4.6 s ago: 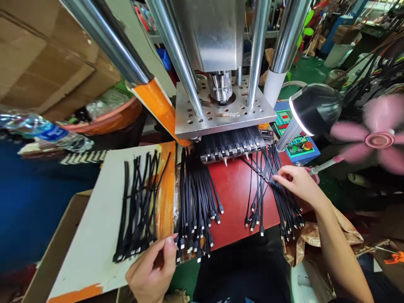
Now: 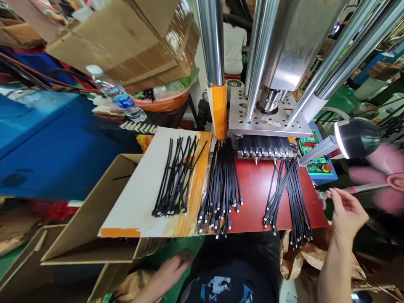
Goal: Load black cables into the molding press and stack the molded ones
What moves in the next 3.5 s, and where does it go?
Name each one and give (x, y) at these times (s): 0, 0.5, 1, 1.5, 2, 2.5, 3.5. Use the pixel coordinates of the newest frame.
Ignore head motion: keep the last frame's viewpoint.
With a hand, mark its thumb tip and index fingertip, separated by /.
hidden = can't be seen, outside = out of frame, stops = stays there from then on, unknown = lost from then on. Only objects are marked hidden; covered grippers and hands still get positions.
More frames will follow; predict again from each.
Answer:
bunch of molded black cables: (264, 146) (264, 146) (264, 146) (264, 146) (254, 139) (272, 203) (265, 249)
left hand: (192, 245)/(195, 249) (221, 183)/(225, 180) (220, 181)/(223, 182) (219, 183)/(224, 185) (220, 184)/(225, 187) (255, 227)/(269, 203) (250, 286)/outside
right hand: (331, 190)/(334, 187) (329, 209)/(325, 207) (307, 183)/(303, 184) (284, 157)/(282, 154) (267, 127)/(265, 127) (301, 196)/(296, 196) (272, 252)/(248, 242)

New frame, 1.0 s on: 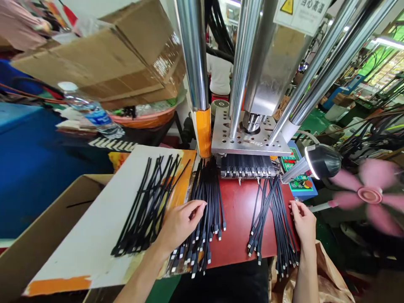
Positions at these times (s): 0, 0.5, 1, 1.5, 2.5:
bunch of molded black cables: (248, 164) (248, 164) (239, 159) (253, 233) (249, 288)
left hand: (203, 205)/(206, 206) (202, 208)/(208, 209) (202, 210)/(208, 212) (235, 263)/(253, 230) outside
right hand: (292, 202)/(289, 202) (268, 178)/(267, 174) (251, 148)/(250, 148) (281, 223)/(277, 223) (256, 291)/(232, 279)

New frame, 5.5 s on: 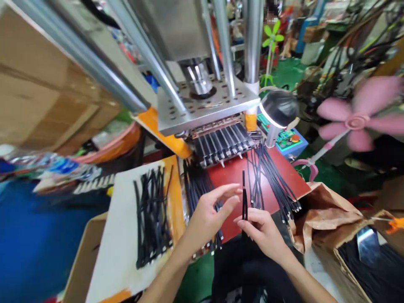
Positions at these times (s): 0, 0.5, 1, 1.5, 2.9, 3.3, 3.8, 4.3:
pair of flat black cables: (244, 200) (242, 210) (219, 204) (204, 152) (210, 148) (201, 151) stops
pair of flat black cables: hidden hidden hidden hidden hidden hidden (257, 180) (233, 202)
left hand: (239, 196)/(241, 188) (234, 190)/(239, 199) (211, 177)/(218, 180) (193, 148)/(192, 138) (206, 140)/(203, 135) (202, 173)/(198, 174) (201, 201)/(202, 204) (232, 211)/(234, 227)
right hand: (237, 220)/(243, 235) (248, 215)/(239, 214) (227, 225)/(236, 233) (197, 152)/(208, 155) (211, 135)/(206, 132) (234, 167)/(236, 156) (259, 188)/(260, 181) (240, 228)/(246, 234)

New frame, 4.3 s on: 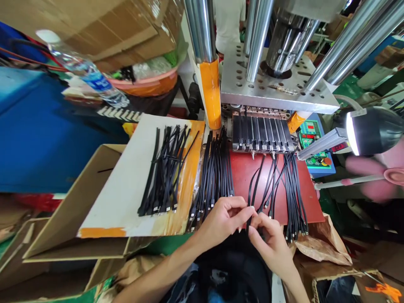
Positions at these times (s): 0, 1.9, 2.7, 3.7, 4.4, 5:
pair of flat black cables: (253, 198) (254, 172) (258, 128) (252, 128) (257, 130) (257, 130)
left hand: (255, 209)/(249, 224) (252, 132)/(251, 138) (252, 156)/(258, 144) (259, 153)/(259, 137) (248, 139)/(250, 134) (229, 189)/(220, 202)

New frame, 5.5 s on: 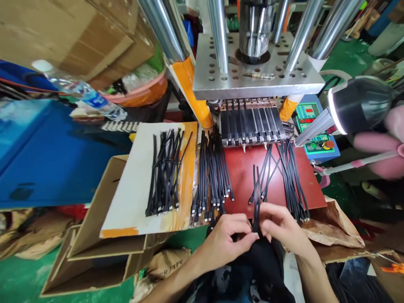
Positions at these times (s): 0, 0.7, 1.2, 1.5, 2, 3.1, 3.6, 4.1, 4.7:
pair of flat black cables: (257, 200) (258, 194) (257, 161) (260, 125) (261, 122) (259, 123) (255, 117) stops
pair of flat black cables: hidden hidden hidden hidden hidden hidden (264, 181) (256, 205) (259, 188)
left hand: (257, 234)/(251, 248) (262, 193)/(261, 200) (244, 122)/(245, 124) (251, 136)/(257, 125) (260, 153)/(262, 136) (253, 125)/(254, 125) (212, 179)/(207, 188) (261, 209)/(258, 222) (256, 196)/(257, 190)
right hand: (256, 226)/(250, 222) (252, 204)/(253, 216) (252, 167)/(266, 177) (252, 117)/(261, 125) (252, 110)/(255, 112) (269, 117)/(263, 109) (262, 195)/(263, 200) (260, 240)/(263, 245) (249, 209)/(247, 219)

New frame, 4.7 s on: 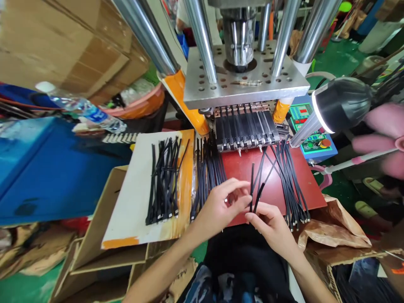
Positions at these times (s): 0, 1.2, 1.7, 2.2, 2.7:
pair of flat black cables: (255, 192) (254, 174) (269, 126) (270, 127) (265, 125)
left hand: (251, 199)/(253, 193) (263, 146)/(256, 155) (260, 136)/(264, 126) (268, 152)/(269, 137) (270, 142)/(266, 126)
right hand: (246, 213)/(245, 223) (251, 208)/(259, 219) (261, 118)/(273, 127) (261, 119)/(261, 119) (273, 125)/(265, 122)

